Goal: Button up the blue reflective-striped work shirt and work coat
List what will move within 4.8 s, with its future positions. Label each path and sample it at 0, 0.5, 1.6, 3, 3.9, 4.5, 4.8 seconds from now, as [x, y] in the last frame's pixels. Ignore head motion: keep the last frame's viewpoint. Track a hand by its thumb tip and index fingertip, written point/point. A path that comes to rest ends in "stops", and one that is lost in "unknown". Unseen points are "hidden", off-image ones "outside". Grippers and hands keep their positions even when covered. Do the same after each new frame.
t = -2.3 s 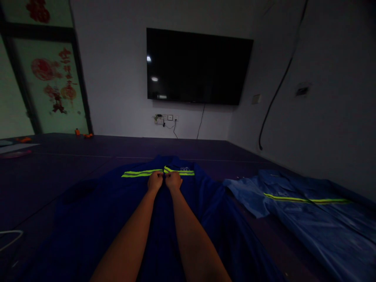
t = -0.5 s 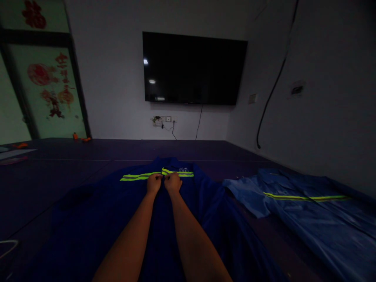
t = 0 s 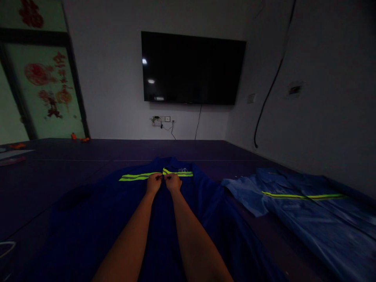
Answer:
dark blue work shirt with reflective stripes: [160, 222] [160, 223] [161, 237] [160, 241] [160, 241] [160, 238] [161, 237]
left hand: [161, 178]/[164, 175] [162, 177]/[164, 174] [156, 202]/[160, 200] [159, 196]/[162, 195] [158, 197]/[162, 195] [158, 198]/[163, 194] [158, 198]/[163, 192]
right hand: [166, 179]/[164, 178] [166, 177]/[166, 177] [165, 199]/[160, 200] [166, 198]/[163, 195] [164, 195]/[163, 197] [164, 198]/[162, 197] [166, 198]/[163, 198]

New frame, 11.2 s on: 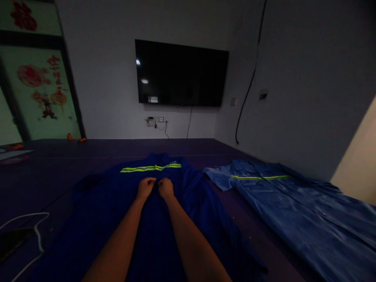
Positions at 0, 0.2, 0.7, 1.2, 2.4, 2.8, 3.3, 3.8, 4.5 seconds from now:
dark blue work shirt with reflective stripes: [154, 210] [156, 211] [155, 219] [155, 215] stops
left hand: [154, 180]/[157, 179] [155, 183]/[156, 180] [154, 202]/[154, 200] [154, 199]/[157, 203] [154, 198]/[156, 201] [156, 204]/[160, 200] [157, 206]/[160, 203] [156, 205]/[159, 203] [160, 203]/[158, 204]
right hand: [161, 186]/[157, 186] [161, 193]/[155, 189] [161, 204]/[157, 198] [157, 205]/[156, 203] [159, 201]/[160, 203] [161, 201]/[160, 203] [160, 202]/[160, 204] [162, 202]/[157, 199] [164, 203]/[160, 201]

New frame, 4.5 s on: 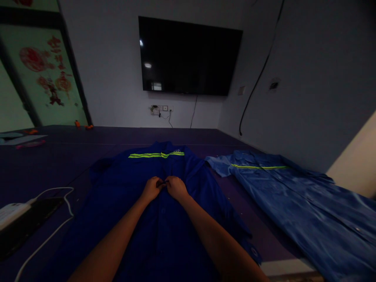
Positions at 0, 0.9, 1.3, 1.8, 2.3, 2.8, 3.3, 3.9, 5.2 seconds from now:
left hand: [165, 185]/[164, 186] [166, 183]/[163, 185] [167, 191]/[160, 195] [165, 208]/[159, 214] [166, 209]/[157, 212] [170, 216]/[167, 210] [167, 217]/[164, 210] [166, 214]/[161, 207] [164, 258]/[155, 263]
right hand: [168, 185]/[165, 183] [170, 184]/[167, 182] [169, 180]/[166, 176] [166, 210]/[168, 212] [165, 211]/[167, 213] [168, 213]/[170, 217] [168, 209]/[167, 209] [170, 211]/[166, 210] [163, 264]/[167, 265]

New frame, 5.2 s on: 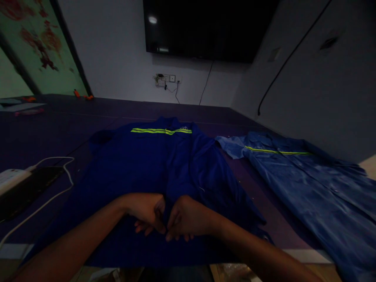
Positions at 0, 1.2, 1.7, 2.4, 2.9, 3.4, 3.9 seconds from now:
left hand: [167, 236]/[157, 240] [170, 246]/[165, 242] [169, 240]/[159, 236] [169, 240]/[161, 239] [169, 239]/[159, 238] [169, 244]/[154, 242] [169, 236]/[155, 238]
right hand: [166, 241]/[169, 241] [170, 232]/[176, 238] [170, 228]/[164, 204] [168, 241]/[176, 229] [170, 240]/[169, 230] [172, 241]/[167, 228] [171, 232]/[172, 228]

